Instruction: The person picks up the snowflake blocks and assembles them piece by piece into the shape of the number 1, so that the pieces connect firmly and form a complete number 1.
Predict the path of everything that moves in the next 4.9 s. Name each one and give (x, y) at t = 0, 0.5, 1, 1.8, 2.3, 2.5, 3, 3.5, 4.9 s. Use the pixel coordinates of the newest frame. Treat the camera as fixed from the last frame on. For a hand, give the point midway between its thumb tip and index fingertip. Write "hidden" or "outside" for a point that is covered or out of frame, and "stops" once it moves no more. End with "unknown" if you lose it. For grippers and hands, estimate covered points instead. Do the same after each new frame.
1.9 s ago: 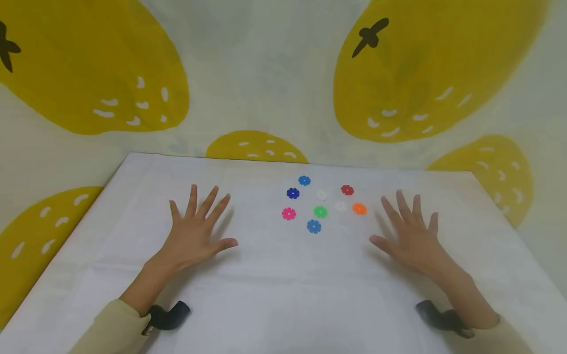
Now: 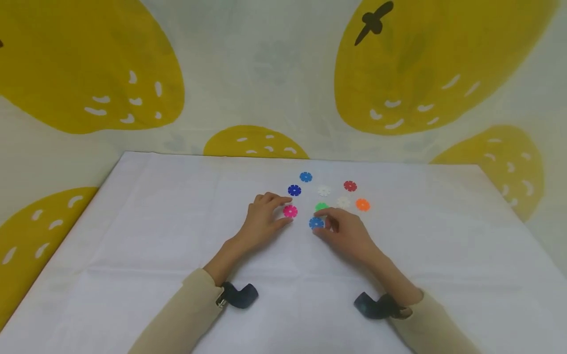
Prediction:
pink snowflake block: (291, 211) (288, 214) (288, 214) (286, 228) (288, 229) (289, 228) (290, 227) (291, 228) (290, 239)
light blue snowflake block: (316, 223) (316, 224) (316, 224) (310, 224) (307, 224) (306, 225) (305, 226) (305, 226) (301, 234)
left hand: (297, 211) (297, 213) (298, 215) (292, 225) (295, 227) (295, 228) (295, 228) (296, 228) (296, 239)
right hand: (321, 224) (319, 225) (321, 225) (316, 221) (314, 221) (313, 223) (313, 223) (313, 224) (309, 234)

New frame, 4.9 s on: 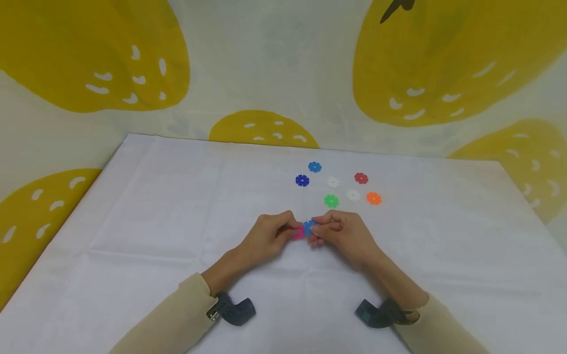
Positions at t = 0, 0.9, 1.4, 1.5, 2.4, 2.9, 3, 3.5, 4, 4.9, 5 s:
pink snowflake block: (298, 233) (297, 224) (295, 220) (294, 220) (293, 219) (292, 222) (293, 223) (289, 218) (290, 219) hidden hidden
light blue snowflake block: (309, 227) (307, 223) stops
green snowflake block: (331, 201) (331, 201) (331, 201) (331, 201) (332, 201) (333, 200) (333, 199) (333, 203) (327, 207) (316, 218) (316, 218)
left hand: (303, 233) (304, 221) (302, 218) (302, 218) (304, 222) (309, 226) (309, 227) (306, 221) (307, 222) (306, 227) (305, 227)
right hand: (317, 228) (317, 223) (336, 208) (344, 203) (339, 201) (339, 199) (338, 198) (342, 198) (336, 205) (325, 217) (324, 218)

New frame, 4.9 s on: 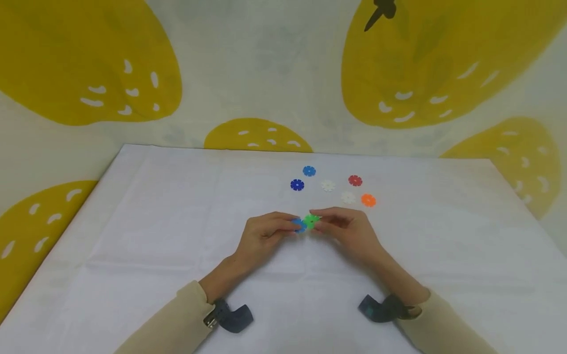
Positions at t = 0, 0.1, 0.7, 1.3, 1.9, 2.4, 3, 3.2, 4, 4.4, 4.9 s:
light blue snowflake block: (299, 225) (299, 226) (297, 227) (298, 228) (298, 229) (299, 224) (292, 228) stops
green snowflake block: (311, 221) (310, 222) (309, 225) (308, 227) (308, 226) (308, 222) (304, 226) stops
right hand: (320, 221) (319, 222) (317, 228) (317, 229) (317, 230) (318, 223) (314, 229) (313, 229) (333, 210) (357, 195) (358, 197)

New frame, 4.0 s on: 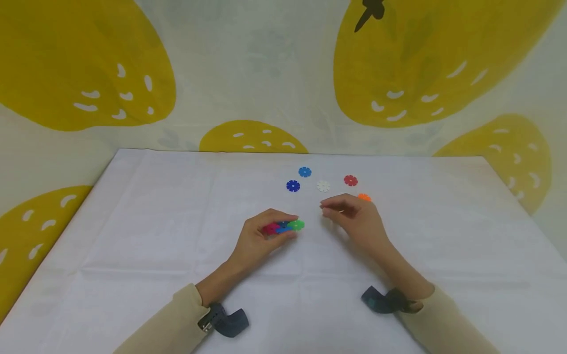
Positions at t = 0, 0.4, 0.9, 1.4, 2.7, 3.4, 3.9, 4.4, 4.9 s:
white snowflake block: (344, 197) (344, 197) (344, 197) (344, 200) (348, 203) (334, 202) (315, 218) (308, 224) (305, 229)
right hand: (329, 209) (352, 194) (353, 196) (350, 202) (352, 204) (339, 202) (319, 218) (312, 226) (309, 230)

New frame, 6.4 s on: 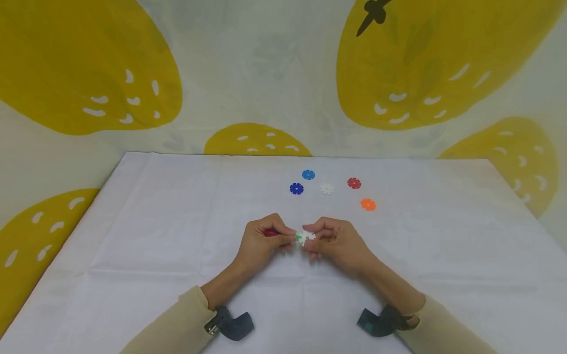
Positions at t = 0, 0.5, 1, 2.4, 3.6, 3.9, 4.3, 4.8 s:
right hand: (310, 239) (311, 242) (310, 242) (311, 231) (310, 231) (320, 220) (347, 199) (377, 188)

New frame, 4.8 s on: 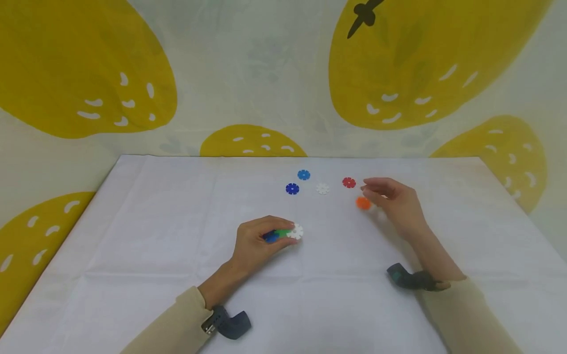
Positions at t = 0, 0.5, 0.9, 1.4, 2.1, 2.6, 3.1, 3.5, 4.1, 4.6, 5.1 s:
orange snowflake block: (363, 203) (362, 204) (363, 203) (365, 201) (351, 200) (339, 205) (323, 216) (312, 225) (307, 228) (305, 232) (304, 232)
right hand: (371, 186) (369, 200) (369, 202) (369, 202) (359, 199) (346, 204) (329, 216) (320, 225) (314, 229) (312, 235) (311, 238)

